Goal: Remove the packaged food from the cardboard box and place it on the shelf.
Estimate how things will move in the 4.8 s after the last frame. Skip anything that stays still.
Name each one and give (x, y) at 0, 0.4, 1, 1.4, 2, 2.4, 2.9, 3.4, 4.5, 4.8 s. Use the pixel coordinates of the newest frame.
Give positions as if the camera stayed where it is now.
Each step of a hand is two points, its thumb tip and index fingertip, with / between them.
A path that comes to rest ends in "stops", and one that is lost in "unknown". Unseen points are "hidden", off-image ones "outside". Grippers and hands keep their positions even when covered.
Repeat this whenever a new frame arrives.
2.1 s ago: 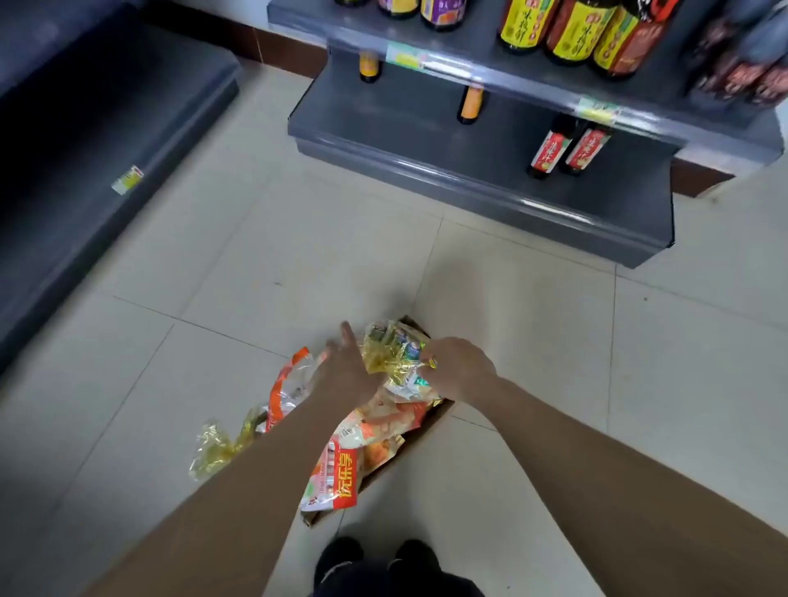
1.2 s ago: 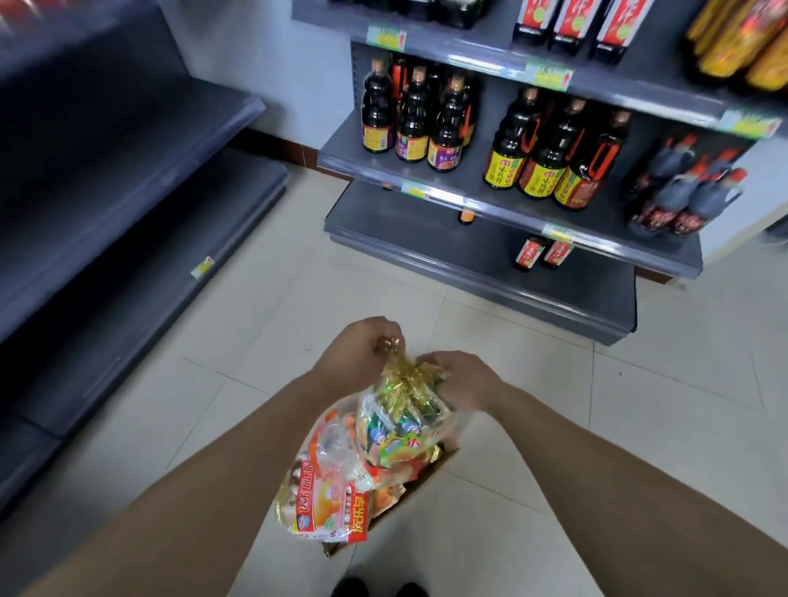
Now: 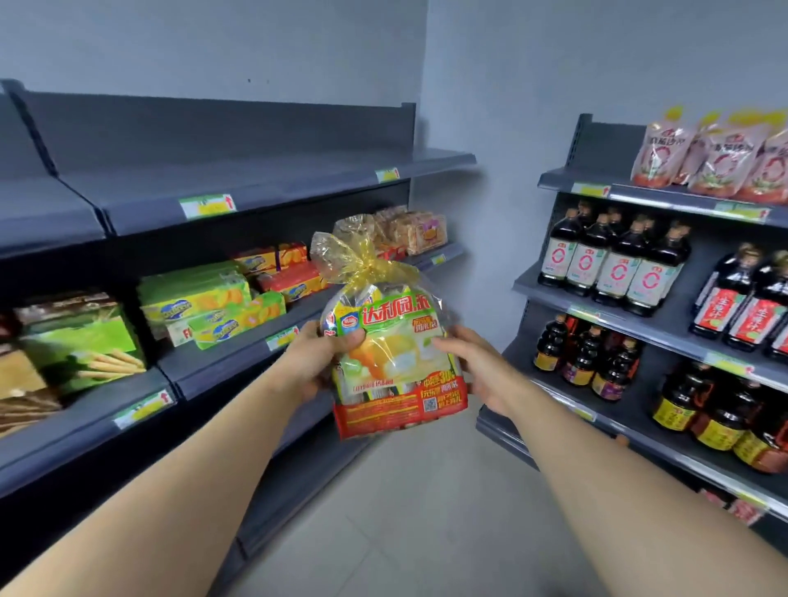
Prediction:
green-label pie bag with gold top: (390, 351) (364, 240) (379, 137) (371, 105) (371, 111) (365, 119) (353, 119) stops
left hand: (368, 335)/(350, 328) (358, 244)/(343, 238) (371, 157)/(346, 145) (359, 124)/(343, 110) (355, 124)/(343, 113) (358, 128)/(338, 119) (348, 129)/(331, 119) (342, 126)/(324, 117) (373, 140)/(370, 142) (406, 150)/(405, 151)
right hand: (426, 343)/(429, 334) (402, 247)/(415, 245) (411, 147)/(416, 154) (400, 122)/(400, 121) (389, 120)/(391, 117) (380, 129)/(378, 127) (366, 133)/(363, 128) (365, 132)/(362, 129) (404, 148)/(403, 152) (433, 155)/(430, 158)

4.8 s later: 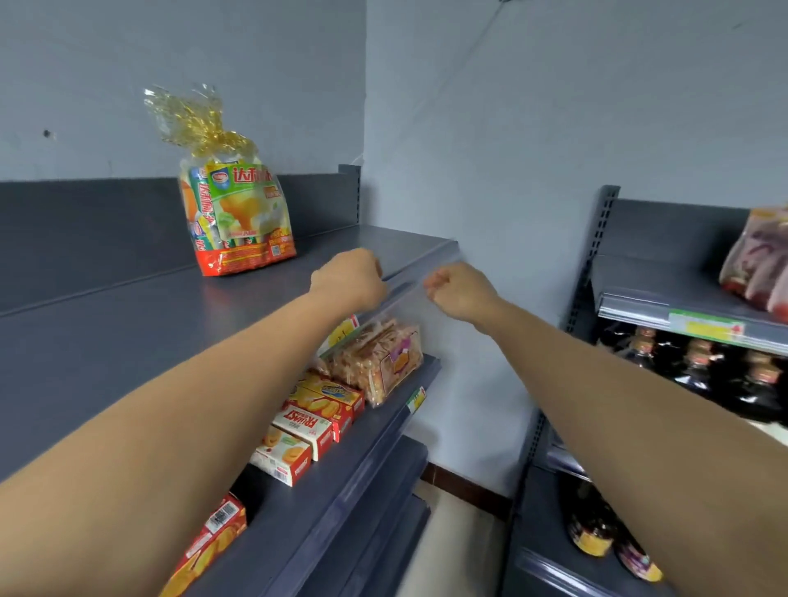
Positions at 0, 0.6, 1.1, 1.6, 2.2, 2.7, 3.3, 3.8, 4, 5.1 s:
left hand: (379, 284)/(377, 286) (509, 403)/(505, 381) outside outside unknown
right hand: (435, 288)/(426, 288) (611, 427)/(601, 415) outside unknown

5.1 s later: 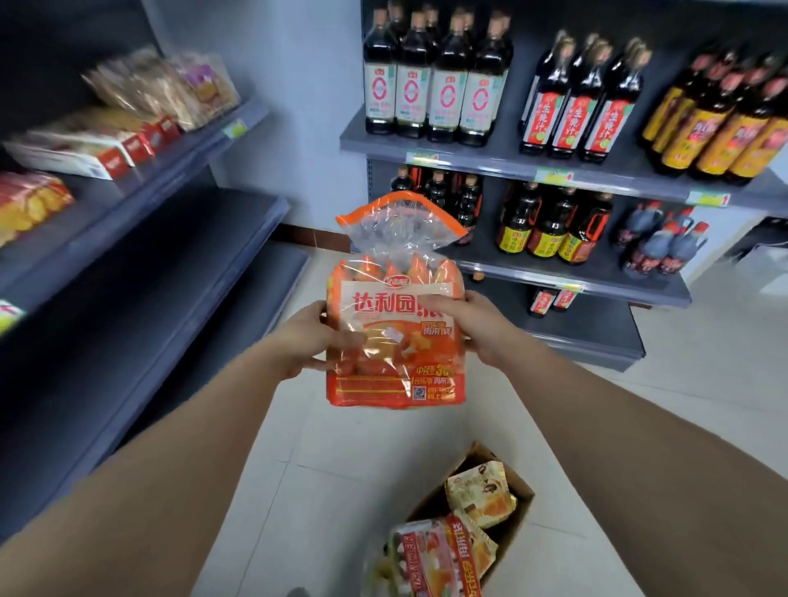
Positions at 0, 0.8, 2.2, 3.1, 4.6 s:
orange pie bag with orange-edged top: (395, 322) (171, 128) outside outside outside
left hand: (367, 343)/(354, 317) (132, 138)/(114, 129) outside outside outside
right hand: (413, 297)/(431, 297) (211, 131)/(242, 109) outside outside outside

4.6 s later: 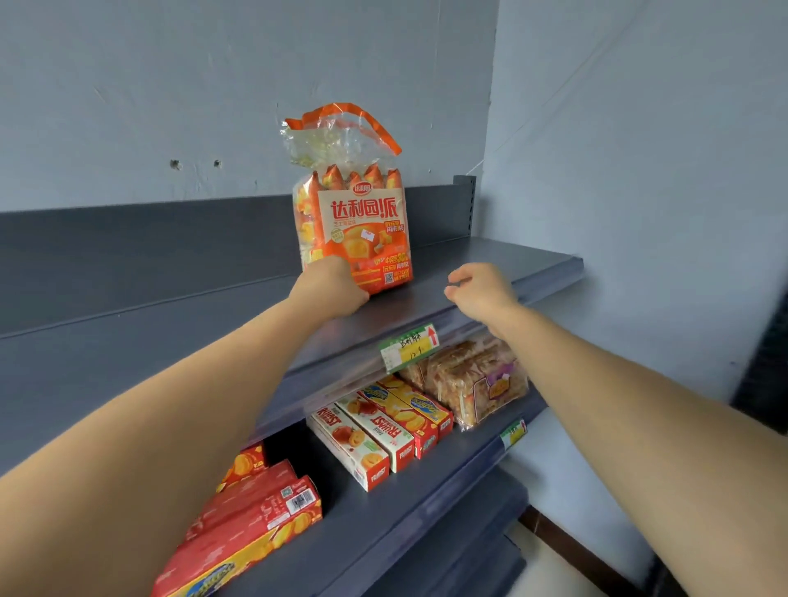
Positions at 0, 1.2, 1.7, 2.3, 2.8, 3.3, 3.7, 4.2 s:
left hand: (363, 291)/(350, 295) (613, 588)/(604, 542) outside unknown
right hand: (448, 285)/(450, 275) outside unknown

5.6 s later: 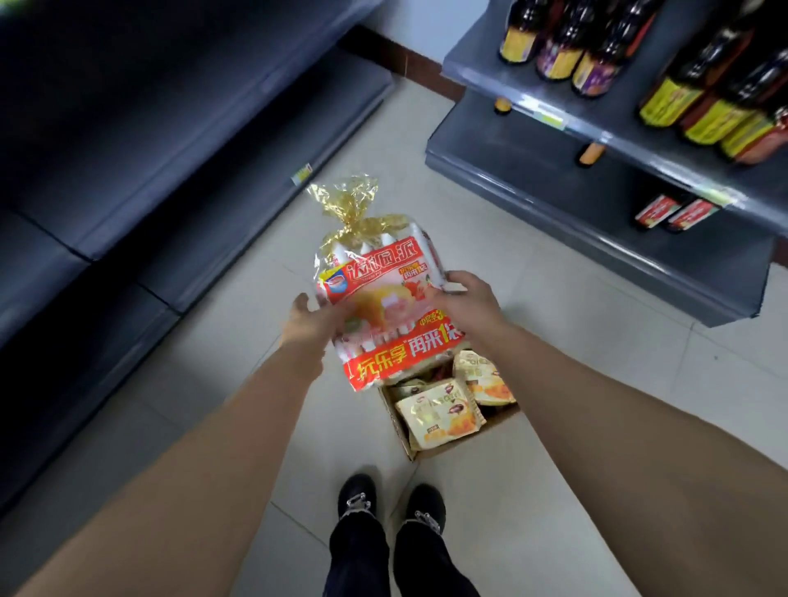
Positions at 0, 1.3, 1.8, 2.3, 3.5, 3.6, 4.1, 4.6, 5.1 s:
pink and red strawberry pie bag with gold top: (385, 302) outside hidden hidden outside outside outside outside outside
left hand: (358, 301)/(314, 296) outside unknown
right hand: (422, 283)/(435, 277) outside outside unknown

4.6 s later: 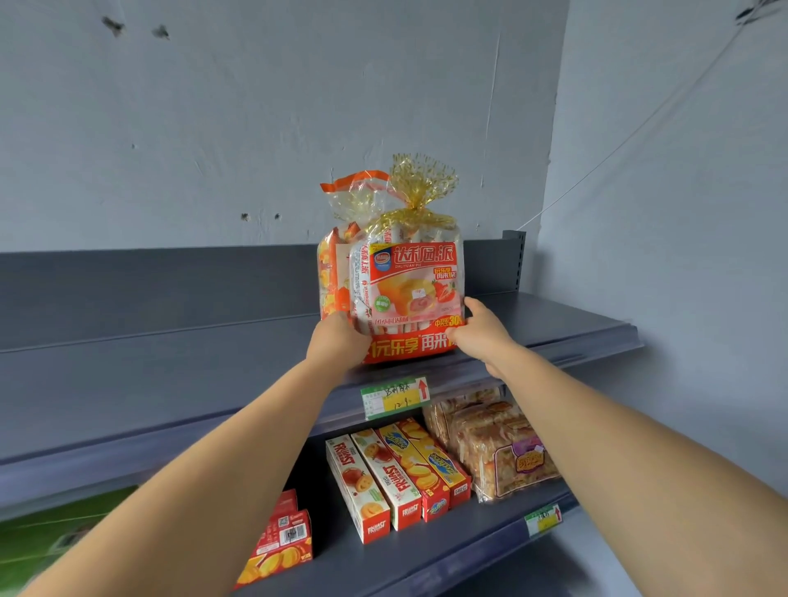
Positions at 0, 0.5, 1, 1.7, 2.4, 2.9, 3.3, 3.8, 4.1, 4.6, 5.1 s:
left hand: (366, 325)/(354, 323) (365, 329)/(354, 327) (371, 308)/(371, 302) (362, 331)/(354, 309) (366, 334)/(352, 315) (360, 337)/(351, 327) (346, 354)/(348, 360) (367, 447)/(385, 431) (391, 562)/(413, 528) outside outside
right hand: (447, 328)/(455, 301) (444, 329)/(442, 326) (444, 311)/(447, 289) (444, 322)/(456, 293) (446, 320)/(466, 299) (451, 330)/(468, 310) (454, 360)/(471, 342) (505, 511)/(524, 486) outside outside unknown

